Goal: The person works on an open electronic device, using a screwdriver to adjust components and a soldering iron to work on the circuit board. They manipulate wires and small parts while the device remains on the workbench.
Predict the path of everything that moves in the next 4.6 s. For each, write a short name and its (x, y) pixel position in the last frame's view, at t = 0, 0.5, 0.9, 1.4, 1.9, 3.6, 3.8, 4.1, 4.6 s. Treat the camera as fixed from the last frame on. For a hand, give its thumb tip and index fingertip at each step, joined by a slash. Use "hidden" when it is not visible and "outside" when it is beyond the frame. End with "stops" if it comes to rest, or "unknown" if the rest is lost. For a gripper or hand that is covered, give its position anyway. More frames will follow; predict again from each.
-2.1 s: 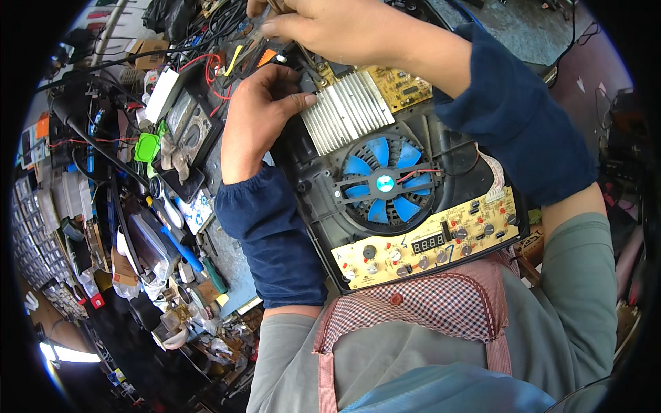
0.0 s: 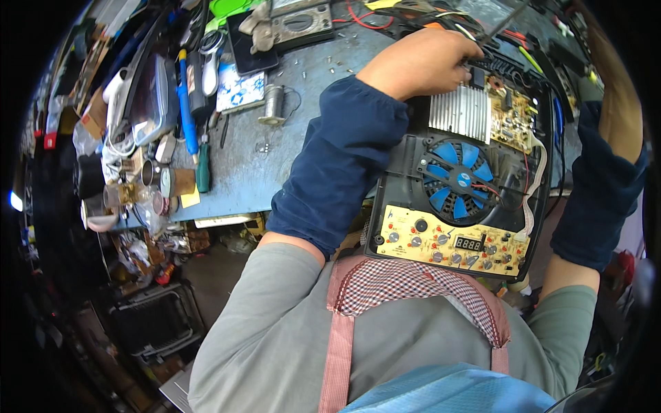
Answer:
long screwdriver with yellow and black handle: hidden hidden (517, 11) (513, 8) (513, 10) hidden (609, 325) (535, 296) (531, 274)
left hand: (468, 72)/(475, 52) outside (219, 9)/(220, 3) (252, 2)/outside (181, 14)/(180, 12) (353, 7)/(348, 8) (369, 8)/(363, 9) (384, 18)/(374, 20) (396, 36)/(380, 36)

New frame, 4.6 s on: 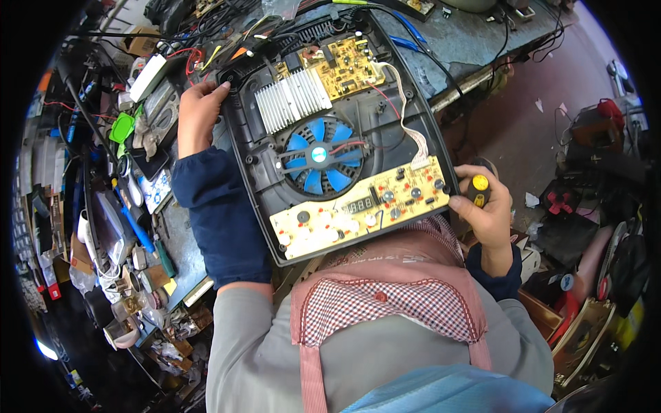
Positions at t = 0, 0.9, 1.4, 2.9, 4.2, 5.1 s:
long screwdriver with yellow and black handle: (479, 190) (512, 181) (496, 182) (475, 198) (570, 182) (321, 24)
open black induction cooker with blue fan and circuit boards: (325, 142) (334, 126) stops
left hand: (227, 81)/(223, 87) (141, 117)/(143, 114) (162, 105)/(165, 108) (188, 85)/(183, 87) (201, 67)/(198, 58) (291, 76)/(292, 58)
right hand: (451, 202)/(455, 173) (522, 157)/(518, 142) (478, 181)/(481, 173) (459, 204)/(462, 202) (561, 173)/(557, 159) (318, 14)/(311, 6)

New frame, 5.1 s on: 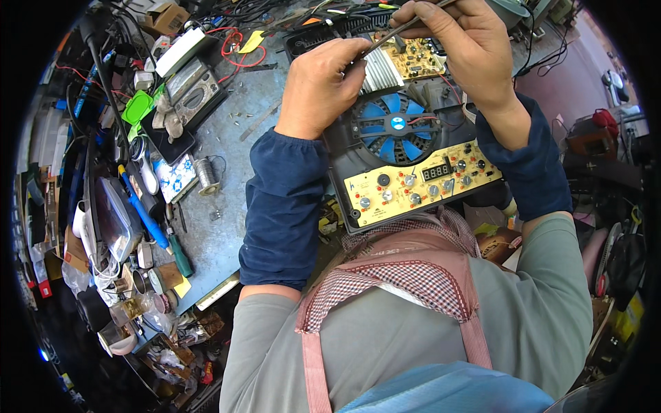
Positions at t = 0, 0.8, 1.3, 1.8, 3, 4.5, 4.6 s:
left hand: (362, 61)/(367, 43) (317, 40)/(311, 28) (290, 38)/(285, 29) (294, 38)/(288, 30) (228, 71)/(224, 67) stops
right hand: (423, 7)/outside outside outside outside outside stops

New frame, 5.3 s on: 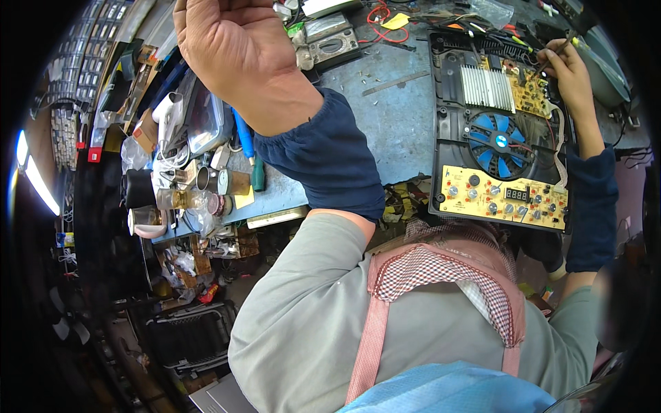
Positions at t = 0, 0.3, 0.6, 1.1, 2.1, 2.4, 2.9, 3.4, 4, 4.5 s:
long screwdriver with yellow and black handle: (562, 46) (596, 62) (632, 116) hidden (623, 124) (618, 120) (578, 108) (566, 98) (564, 95) (560, 91)
left hand: outside outside (559, 80)/(580, 69) (545, 96)/(565, 98) (112, 82)/(124, 90) (139, 60)/(145, 57) (122, 79)/(137, 80) (129, 56)/(130, 104) (119, 64)/(134, 110) (119, 68)/(134, 112)
right hand: (548, 48)/(544, 42) (580, 63)/(565, 44) unknown

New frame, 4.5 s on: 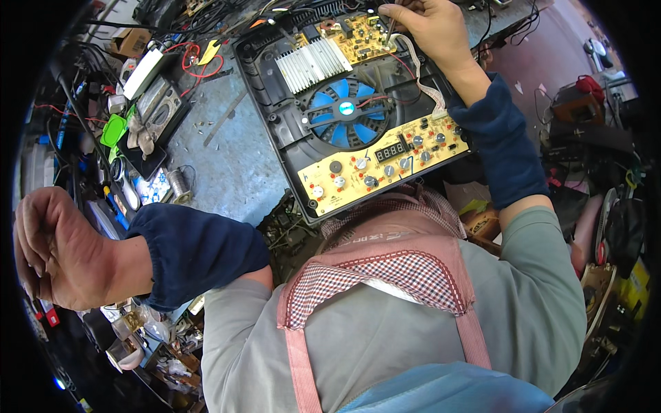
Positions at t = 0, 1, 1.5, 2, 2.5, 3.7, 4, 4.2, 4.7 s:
long screwdriver with yellow and black handle: (395, 14) outside outside (432, 3) outside outside outside outside outside

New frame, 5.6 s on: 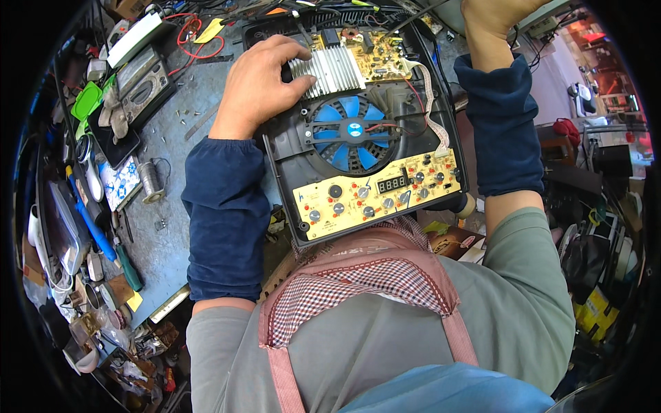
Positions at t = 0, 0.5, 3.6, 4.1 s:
long screwdriver with yellow and black handle: (434, 6) (434, 7) hidden (419, 4)

